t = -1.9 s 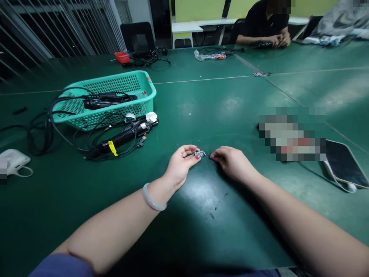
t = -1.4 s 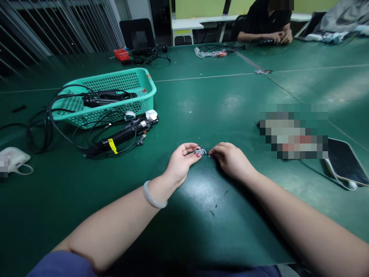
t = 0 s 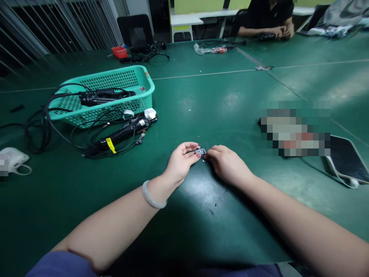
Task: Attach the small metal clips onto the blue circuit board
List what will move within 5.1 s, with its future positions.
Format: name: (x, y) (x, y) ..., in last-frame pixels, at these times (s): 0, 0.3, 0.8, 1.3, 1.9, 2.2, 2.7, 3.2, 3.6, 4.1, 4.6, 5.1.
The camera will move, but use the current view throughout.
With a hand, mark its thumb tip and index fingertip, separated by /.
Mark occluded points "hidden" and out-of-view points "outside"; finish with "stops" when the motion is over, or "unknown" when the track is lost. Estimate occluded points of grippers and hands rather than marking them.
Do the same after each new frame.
blue circuit board: (200, 152) (200, 151) (200, 150) (200, 151) (200, 150) (200, 151) (202, 154) (202, 153) (188, 144) (140, 161) (134, 172) hidden
small rectangular metal clip: (204, 160) (204, 159) (204, 158) (206, 156) (206, 155) (206, 155) (207, 154) (206, 152) hidden hidden hidden hidden
left hand: (201, 155)/(196, 146) (201, 155)/(196, 146) (201, 155)/(196, 145) (200, 154)/(196, 145) (201, 155)/(196, 145) (201, 155)/(196, 145) (204, 158)/(200, 147) (204, 156)/(201, 146) (188, 147)/(187, 140) (137, 160)/(133, 157) (140, 172)/(139, 169) (172, 153)/(175, 152)
right hand: (211, 158)/(205, 160) (204, 159)/(203, 159) (206, 157)/(206, 157) (210, 154)/(206, 155) (208, 152)/(207, 155) (208, 152)/(207, 155) (211, 150)/(207, 153) (209, 151)/(205, 150) (208, 150)/(204, 148) (208, 152)/(204, 147) (208, 153)/(203, 147) (206, 155)/(201, 150)

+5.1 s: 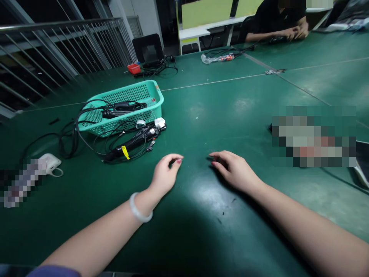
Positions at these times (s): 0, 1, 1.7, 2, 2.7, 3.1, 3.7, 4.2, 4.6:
blue circuit board: hidden (196, 149) (200, 154) (204, 157) stops
left hand: (180, 160)/(182, 159) (196, 148)/(195, 142) (202, 155)/(205, 147) (205, 159)/(208, 148) (205, 159)/(210, 152) (209, 160)/(209, 152) (207, 161)/(208, 152) (208, 163)/(210, 153) (208, 161)/(207, 152)
right hand: (212, 162)/(208, 157) (202, 168)/(200, 164) (210, 157)/(207, 152) (212, 156)/(208, 150) (212, 156)/(211, 147) (213, 155)/(212, 146) (212, 155)/(213, 145) (211, 156)/(212, 148) (211, 156)/(211, 149)

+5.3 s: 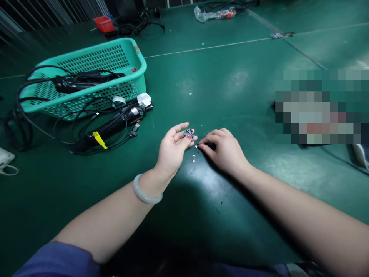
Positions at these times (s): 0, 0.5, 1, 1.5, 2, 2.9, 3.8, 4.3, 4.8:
blue circuit board: (189, 134) (196, 140) (198, 143) (197, 142) (190, 136) (199, 147) (197, 142) (201, 145) (202, 145)
tiny metal clip: (196, 146) (202, 139) hidden hidden hidden hidden hidden hidden hidden
left hand: (192, 134)/(188, 126) (204, 143)/(195, 136) (207, 148)/(203, 138) (210, 150)/(197, 139) (196, 134)/(189, 131) (212, 154)/(198, 144) (206, 145)/(194, 138) (213, 154)/(196, 143) (209, 151)/(199, 142)
right hand: (199, 145)/(199, 146) (207, 139)/(205, 139) (206, 143)/(205, 145) (208, 144)/(200, 144) (200, 151)/(199, 148) (205, 142)/(206, 146) (208, 143)/(209, 145) (206, 149)/(209, 147) (207, 146)/(212, 152)

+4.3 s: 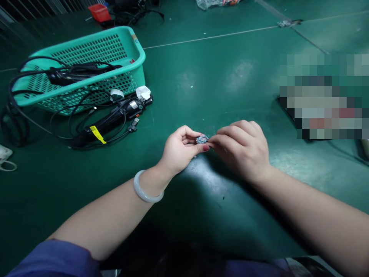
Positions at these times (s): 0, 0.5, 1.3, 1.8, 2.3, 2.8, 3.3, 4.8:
blue circuit board: (202, 139) (204, 139) (195, 132) (196, 132) (196, 131) (203, 139) (203, 143) (203, 140)
small rectangular metal clip: (195, 155) (195, 155) (195, 155) (201, 151) (205, 148) (215, 137) (207, 141) hidden
left hand: (216, 149)/(198, 138) (211, 145)/(200, 137) (201, 132)/(191, 129) (201, 132)/(191, 129) (202, 133)/(192, 129) (211, 144)/(199, 135) (217, 151)/(201, 139) (213, 146)/(201, 137)
right hand: (207, 144)/(211, 142) (209, 141)/(215, 147) (199, 155)/(199, 151) (204, 147)/(202, 150) (211, 146)/(209, 148) (218, 136)/(218, 140) (210, 140)/(210, 143) (211, 141)/(210, 142)

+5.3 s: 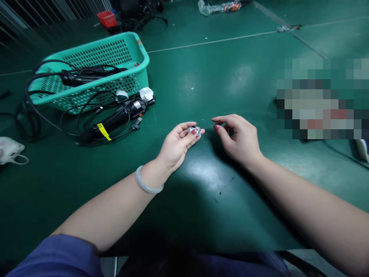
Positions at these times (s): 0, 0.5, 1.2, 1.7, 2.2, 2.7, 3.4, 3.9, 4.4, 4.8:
blue circuit board: (195, 131) (136, 150) hidden hidden hidden hidden hidden hidden hidden hidden
blue circuit board: hidden hidden (130, 151) (192, 130) (190, 131) (193, 136) (200, 137) stops
small rectangular metal clip: hidden hidden (140, 155) (193, 152) stops
tiny metal clip: hidden hidden hidden (191, 147) (200, 150) (200, 150) hidden hidden hidden hidden
left hand: (198, 131)/(195, 126) (136, 148)/(136, 144) (135, 148)/(136, 145) (189, 124)/(193, 122) (188, 125)/(192, 123) (193, 131)/(194, 126) (204, 144)/(203, 129) (203, 141)/(203, 130) (205, 144)/(205, 130) (206, 144)/(205, 130)
right hand: (217, 127)/(212, 121) (216, 127)/(210, 124) (214, 129)/(207, 126) (211, 133)/(207, 135) (205, 143)/(199, 138) (202, 146)/(199, 147) (207, 140)/(206, 140) (204, 140)/(206, 140) (205, 141)/(204, 143) (207, 140)/(204, 140)

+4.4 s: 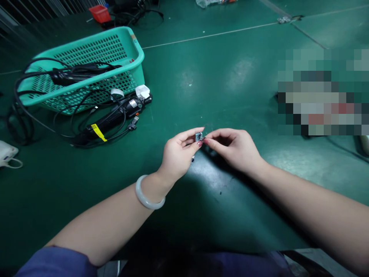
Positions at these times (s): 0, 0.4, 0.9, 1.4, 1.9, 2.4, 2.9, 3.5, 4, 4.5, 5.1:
blue circuit board: (199, 137) (200, 137) (200, 139) (202, 140) (203, 142) (184, 131) (193, 134) (199, 138) (186, 127) (189, 130) (193, 133)
tiny metal clip: hidden hidden hidden hidden hidden (201, 141) (202, 139) (204, 133) hidden hidden hidden
left hand: (204, 143)/(204, 128) (205, 143)/(204, 128) (204, 144)/(204, 130) (205, 143)/(204, 131) (207, 145)/(208, 134) (188, 130)/(187, 121) (194, 133)/(195, 126) (209, 141)/(197, 134) (185, 129)/(182, 124) (189, 131)/(186, 126) (193, 132)/(192, 126)
right hand: (204, 140)/(203, 142) (206, 139)/(203, 139) (207, 140)/(204, 140) (207, 140)/(205, 140) (207, 141)/(206, 142) (207, 139)/(203, 136) (210, 132)/(206, 137) (208, 135)/(202, 137) (197, 150)/(192, 147) (203, 141)/(200, 142) (202, 139)/(203, 143)

